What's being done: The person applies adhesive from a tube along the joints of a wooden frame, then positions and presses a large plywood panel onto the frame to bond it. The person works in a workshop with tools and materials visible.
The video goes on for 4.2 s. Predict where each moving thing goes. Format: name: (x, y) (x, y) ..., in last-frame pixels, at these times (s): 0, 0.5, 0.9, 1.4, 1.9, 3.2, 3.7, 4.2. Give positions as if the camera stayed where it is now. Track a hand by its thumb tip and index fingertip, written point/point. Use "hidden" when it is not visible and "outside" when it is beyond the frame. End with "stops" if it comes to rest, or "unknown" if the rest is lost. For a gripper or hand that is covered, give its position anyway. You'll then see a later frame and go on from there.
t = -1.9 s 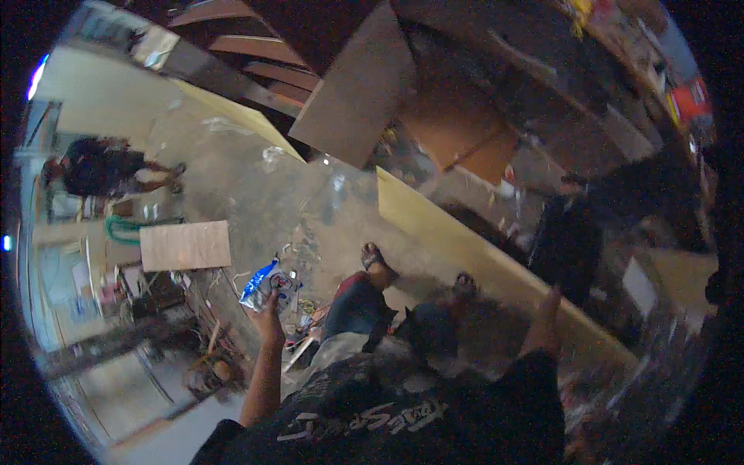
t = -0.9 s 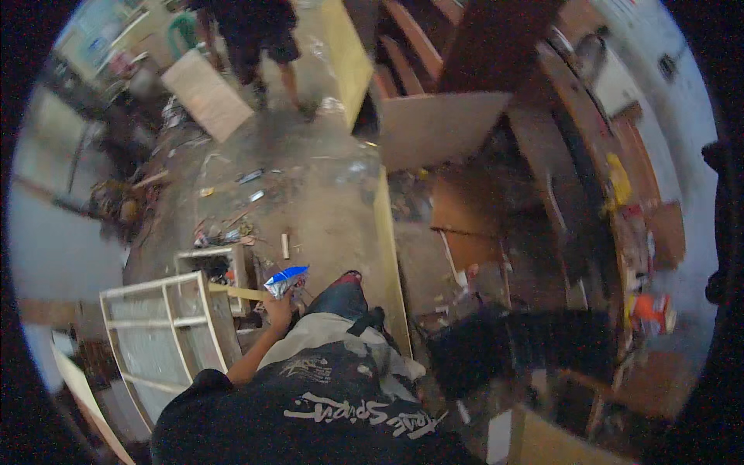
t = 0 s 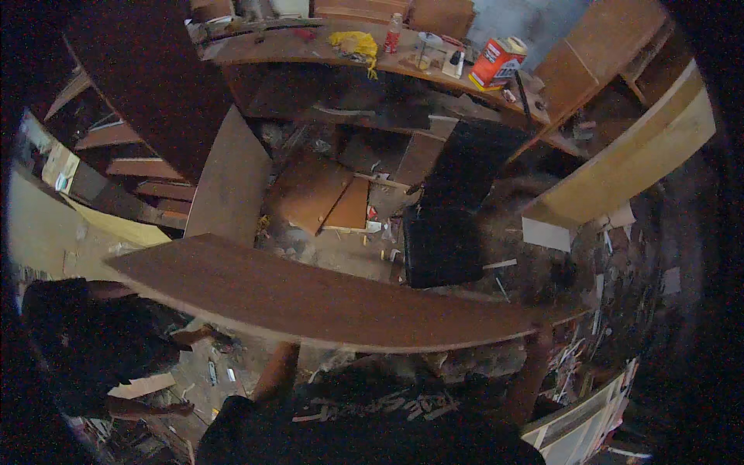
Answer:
large plywood panel: (331, 306) (358, 183) (279, 187) (445, 291) (480, 315) (498, 375) (546, 346) (593, 375)
blue and white adhesive pouch: (244, 310) (248, 307) (270, 309) (451, 341) (450, 344) (547, 420) (572, 410) (608, 436)
left hand: (287, 290)/(284, 290) (261, 308)/(257, 307) (280, 319)/(275, 315) (424, 339)/(452, 296) (444, 355)/(447, 336) (549, 416)/(547, 420) (574, 406)/(573, 409) (607, 435)/(605, 435)
right hand: (531, 325)/(542, 317) (562, 282)/(548, 278) (541, 295)/(536, 286) (492, 277)/(483, 281) (502, 310)/(499, 319) (564, 324)/(561, 318) (564, 333)/(565, 315) (596, 384)/(596, 377)

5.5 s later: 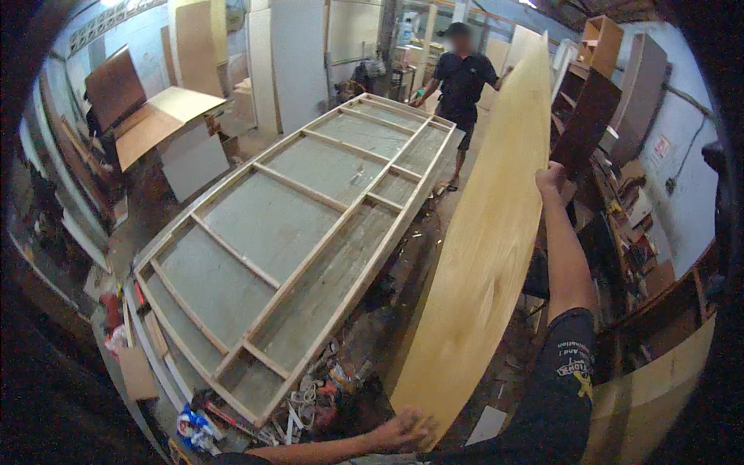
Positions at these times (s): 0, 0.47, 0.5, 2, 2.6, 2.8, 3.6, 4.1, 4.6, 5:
large plywood panel: (491, 238) (450, 273) (445, 280) (311, 244) (282, 208) (279, 208) (287, 211) (280, 215) (280, 213) (272, 220)
left hand: (420, 439)/(434, 428) (360, 438)/(368, 423) (361, 441)/(370, 428) (299, 391)/(300, 377) (207, 343)/(215, 344) (185, 339)/(191, 343) (179, 342)/(177, 345) (230, 364)/(204, 350) stops
right hand: (540, 168)/(542, 168) (469, 335)/(466, 321) (453, 356)/(448, 342) (391, 365)/(379, 363) (378, 349)/(374, 340) (407, 349)/(406, 342) (430, 419)/(428, 417) (422, 393)/(423, 391) (421, 412)/(422, 408) (412, 416)/(414, 413)

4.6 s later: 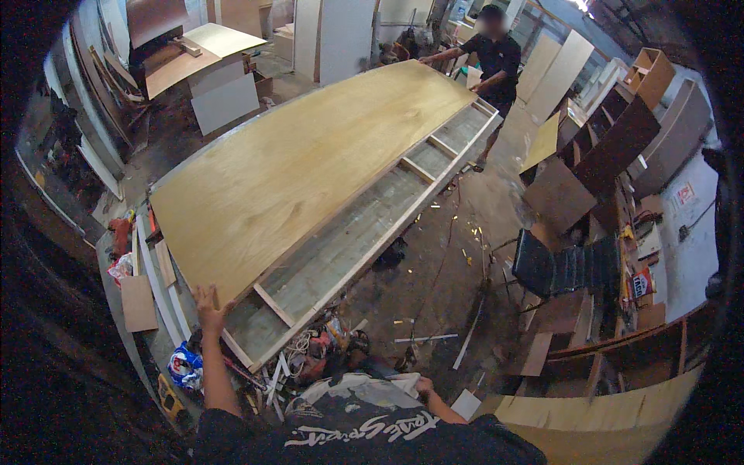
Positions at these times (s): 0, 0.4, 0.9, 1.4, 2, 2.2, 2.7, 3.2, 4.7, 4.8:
large plywood panel: (316, 157) (306, 162) (303, 162) (289, 164) (320, 154) (329, 149) (335, 140) stops
left hand: (235, 303)/(210, 286) (232, 305)/(209, 288) (234, 303)/(210, 288) (241, 296)/(216, 280) (212, 302)/(198, 291) (203, 306)/(187, 293) (319, 221)/(309, 207) (402, 171)/(392, 154) (425, 140)/(418, 130) (427, 139)/(420, 129)
right hand: (408, 381)/(410, 377) (399, 383)/(401, 380) (400, 377)/(402, 374) (402, 359)/(404, 356) (405, 381)/(408, 377) (414, 378)/(415, 376) (470, 288)/(468, 287) (479, 276)/(478, 277) (554, 87)/(547, 87) (556, 73)/(547, 72)

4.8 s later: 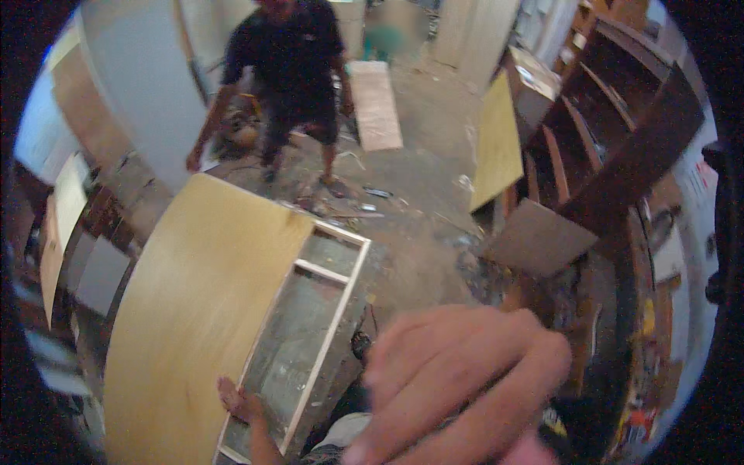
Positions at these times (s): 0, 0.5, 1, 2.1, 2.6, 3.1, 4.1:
left hand: (240, 393)/(223, 380) (244, 396)/(230, 386) (247, 393)/(229, 384) (249, 399)/(219, 400) (247, 405)/(215, 401) (251, 395)/(223, 401) (273, 236)/(254, 244)
right hand: outside/(444, 454) (373, 416)/(252, 382) (329, 372)/(269, 375) (288, 248)/(295, 218) (286, 245)/(296, 214) (300, 232)/(301, 215) (425, 191)/(425, 195)

